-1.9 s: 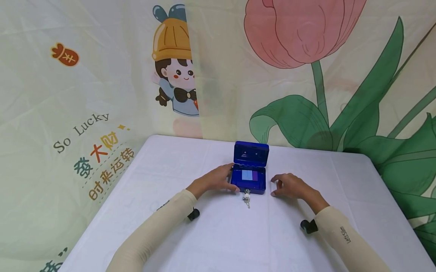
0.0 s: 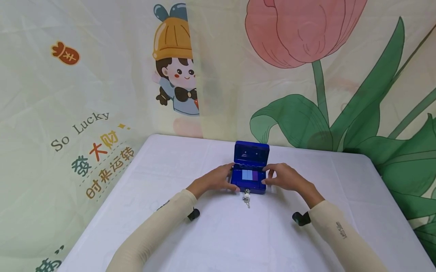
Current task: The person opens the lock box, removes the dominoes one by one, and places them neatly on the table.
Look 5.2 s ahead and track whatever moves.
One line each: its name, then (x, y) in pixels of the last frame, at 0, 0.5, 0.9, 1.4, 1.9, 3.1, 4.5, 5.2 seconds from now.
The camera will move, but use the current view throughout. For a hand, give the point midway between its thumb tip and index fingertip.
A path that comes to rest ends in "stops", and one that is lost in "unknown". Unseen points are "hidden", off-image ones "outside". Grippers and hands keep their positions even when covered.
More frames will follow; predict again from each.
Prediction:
light blue domino: (245, 175) (245, 175) (245, 175) (244, 174) (242, 175) (235, 178) stops
right hand: (250, 176) (240, 176) (235, 175) (233, 176) (229, 177) (224, 179) stops

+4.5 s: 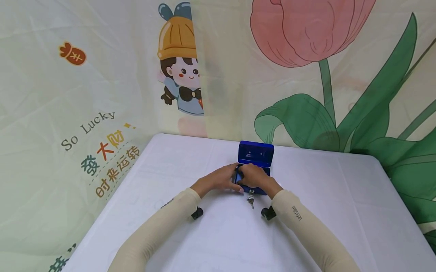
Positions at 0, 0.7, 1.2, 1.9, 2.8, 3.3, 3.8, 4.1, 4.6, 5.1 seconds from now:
light blue domino: (239, 178) (239, 178) (241, 177) (244, 177) (248, 176) (250, 176) (250, 176) (253, 175) (259, 175) (269, 174)
right hand: (226, 178) (226, 177) (228, 176) (230, 176) (234, 176) (236, 175) (236, 175) (239, 175) (245, 174) (254, 174)

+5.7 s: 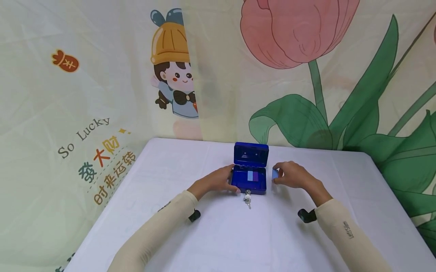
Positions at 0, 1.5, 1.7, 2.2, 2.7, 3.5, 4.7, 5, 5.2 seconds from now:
light blue domino: (275, 174) (282, 186) stops
right hand: (260, 175) (268, 187) (268, 188) (268, 188) (268, 188) (268, 187) (245, 176) stops

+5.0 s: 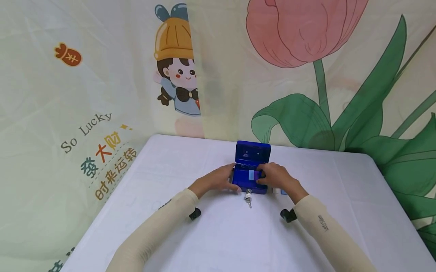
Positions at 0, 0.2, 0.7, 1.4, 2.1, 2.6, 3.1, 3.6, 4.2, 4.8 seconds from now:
light blue domino: (251, 175) (251, 175) (249, 175) (241, 176) (236, 177) stops
purple domino: (257, 175) (256, 175) (254, 175) (246, 176) (241, 177) (241, 177) (241, 178) (241, 178) (243, 177) (247, 177)
right hand: (245, 176) (244, 176) (240, 175) (233, 176) (228, 177) (228, 178) (228, 177) (228, 178) (230, 177) (233, 177)

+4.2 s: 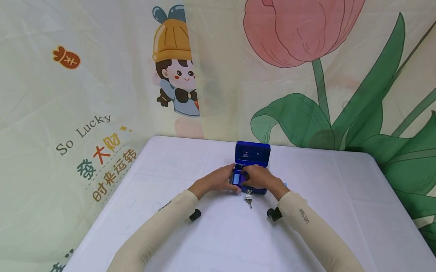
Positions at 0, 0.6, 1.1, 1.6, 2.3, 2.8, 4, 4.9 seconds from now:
purple domino: (243, 178) (247, 177) (250, 175) (253, 175) (256, 175) (259, 175) (269, 175) (281, 177)
right hand: (230, 178) (233, 178) (236, 176) (239, 176) (242, 176) (244, 175) (255, 176) (266, 179)

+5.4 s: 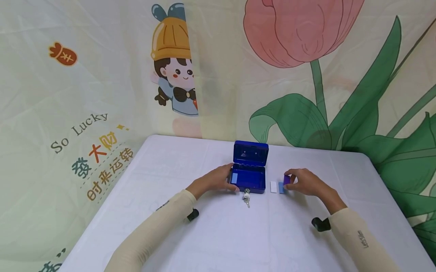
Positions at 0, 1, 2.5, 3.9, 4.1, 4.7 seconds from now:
right hand: (271, 182) (276, 187) (274, 185) (230, 175) (226, 176) (222, 177)

